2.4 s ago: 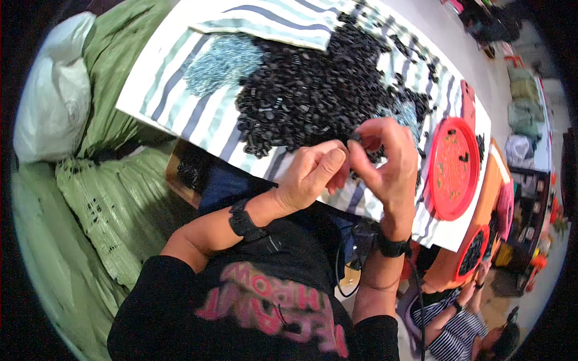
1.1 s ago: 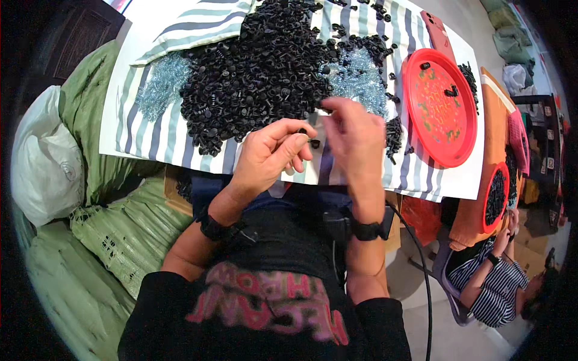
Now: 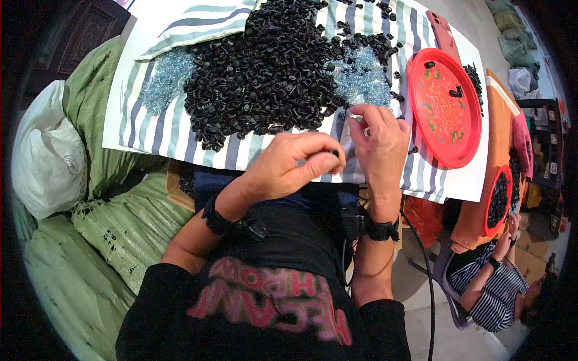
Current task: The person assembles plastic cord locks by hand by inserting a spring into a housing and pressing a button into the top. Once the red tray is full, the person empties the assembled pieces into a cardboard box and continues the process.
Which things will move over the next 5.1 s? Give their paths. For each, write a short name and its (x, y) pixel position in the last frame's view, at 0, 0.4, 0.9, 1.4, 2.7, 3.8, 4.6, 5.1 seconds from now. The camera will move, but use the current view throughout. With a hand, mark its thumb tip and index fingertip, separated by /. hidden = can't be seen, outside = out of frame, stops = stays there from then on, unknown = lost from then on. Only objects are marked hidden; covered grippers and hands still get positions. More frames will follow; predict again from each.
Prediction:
black plastic cord lock housing: (335, 154) (333, 148) (330, 140) (328, 133) (329, 134) (329, 136) (324, 136) (324, 138)
left hand: (332, 155)/(334, 157) (330, 142)/(333, 141) (336, 165)/(337, 169) (331, 138)/(335, 139) (329, 142)/(334, 138) (329, 144)/(334, 139) (323, 143)/(330, 140) (324, 146)/(330, 139)
right hand: (353, 122)/(358, 117) (367, 136)/(373, 131) (353, 129)/(359, 127) (356, 133)/(363, 125) (361, 115)/(362, 108) (354, 105)/(361, 102) (328, 135)/(334, 131) (332, 136)/(334, 131)

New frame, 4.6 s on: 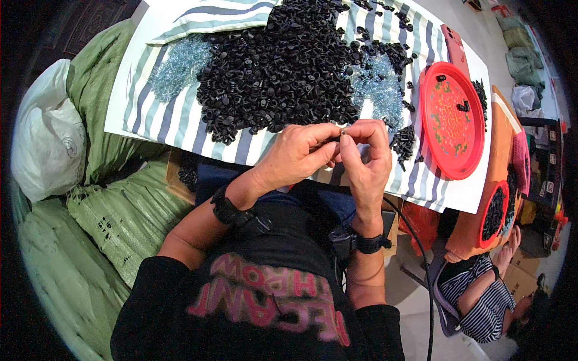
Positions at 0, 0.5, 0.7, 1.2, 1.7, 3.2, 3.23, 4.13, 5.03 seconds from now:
black plastic cord lock housing: (337, 138) (337, 140) (337, 138) (338, 137) (341, 137) (342, 127) (342, 127) (342, 133) hidden
black plastic cord lock button: hidden hidden hidden hidden (381, 126) (346, 126) (347, 126) (346, 133) hidden
left hand: (336, 145)/(342, 142) (337, 148)/(342, 141) (337, 145)/(342, 142) (338, 143)/(343, 139) (340, 145)/(347, 142) (337, 135)/(337, 138) (337, 135)/(336, 138) (338, 140)/(332, 141) (342, 149)/(330, 161)
right hand: (342, 138)/(347, 134) (345, 139)/(348, 134) (344, 140)/(349, 135) (357, 143)/(360, 135) (383, 132)/(388, 128) (336, 141)/(350, 125) (337, 142)/(350, 125) (334, 147)/(348, 134) (365, 107)/(369, 99)

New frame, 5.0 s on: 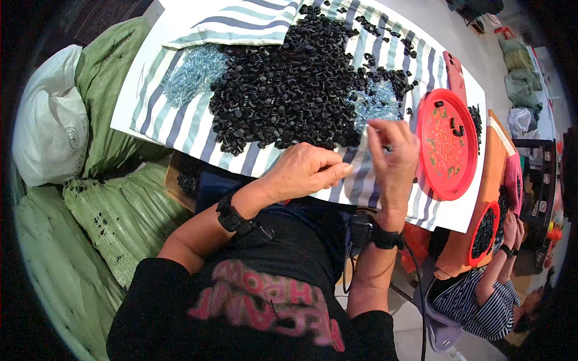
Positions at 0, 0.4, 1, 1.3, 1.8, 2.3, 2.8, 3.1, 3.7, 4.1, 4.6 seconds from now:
black plastic cord lock housing: hidden hidden (242, 62) (237, 66) (348, 73) (346, 166) (336, 166) (336, 163) stops
left hand: (344, 169)/(331, 180) (342, 171)/(332, 172) (304, 115)/(328, 109) (299, 116)/(323, 107) (322, 121)/(345, 120) (344, 173)/(349, 173) (335, 173)/(341, 177) (336, 170)/(341, 174) (334, 168)/(340, 170) stops
right hand: (367, 131)/(372, 124) (307, 88)/(309, 82) (246, 65)/(245, 55) (241, 71)/(238, 58) (345, 80)/(349, 68) (352, 172)/(352, 158) (370, 160)/(374, 153) (371, 164)/(378, 161) (378, 157)/(382, 155) (355, 153)/(360, 147) (377, 154)/(381, 149)

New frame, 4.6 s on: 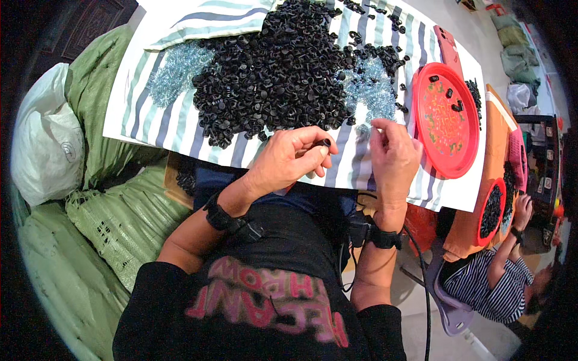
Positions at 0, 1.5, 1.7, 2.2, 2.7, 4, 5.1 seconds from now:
black plastic cord lock housing: (324, 143) hidden (327, 144) (328, 145) (333, 143) (328, 146) (307, 126)
small metal spring: hidden hidden hidden (363, 118) (341, 142) hidden (308, 126)
right hand: (371, 132)/(375, 127) (368, 129)/(374, 126) (368, 129)/(373, 124) (362, 123)/(369, 119) (347, 148)/(351, 143) (338, 149)/(342, 145) (330, 134)/(333, 125)

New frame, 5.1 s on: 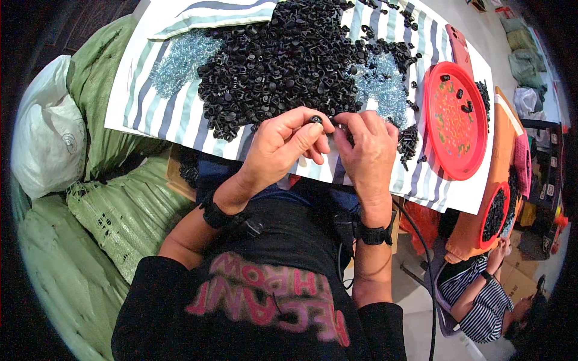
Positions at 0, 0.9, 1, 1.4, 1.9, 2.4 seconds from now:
black plastic cord lock housing: (315, 120) (332, 134) (336, 138) (339, 143) (336, 141) (329, 134)
small metal spring: (317, 120) (334, 134) hidden hidden hidden hidden
black plastic cord lock button: (341, 127) (349, 137) (347, 137) (344, 144) hidden hidden
left hand: (317, 126)/(329, 130) (334, 141)/(337, 144) (336, 145)/(338, 147) (339, 150)/(337, 153) (337, 148)/(334, 153) (327, 142)/(333, 144)
right hand: (338, 129)/(341, 120) (351, 139)/(350, 128) (350, 141)/(348, 128) (349, 144)/(349, 133) (343, 143)/(344, 136) (338, 140)/(340, 135)

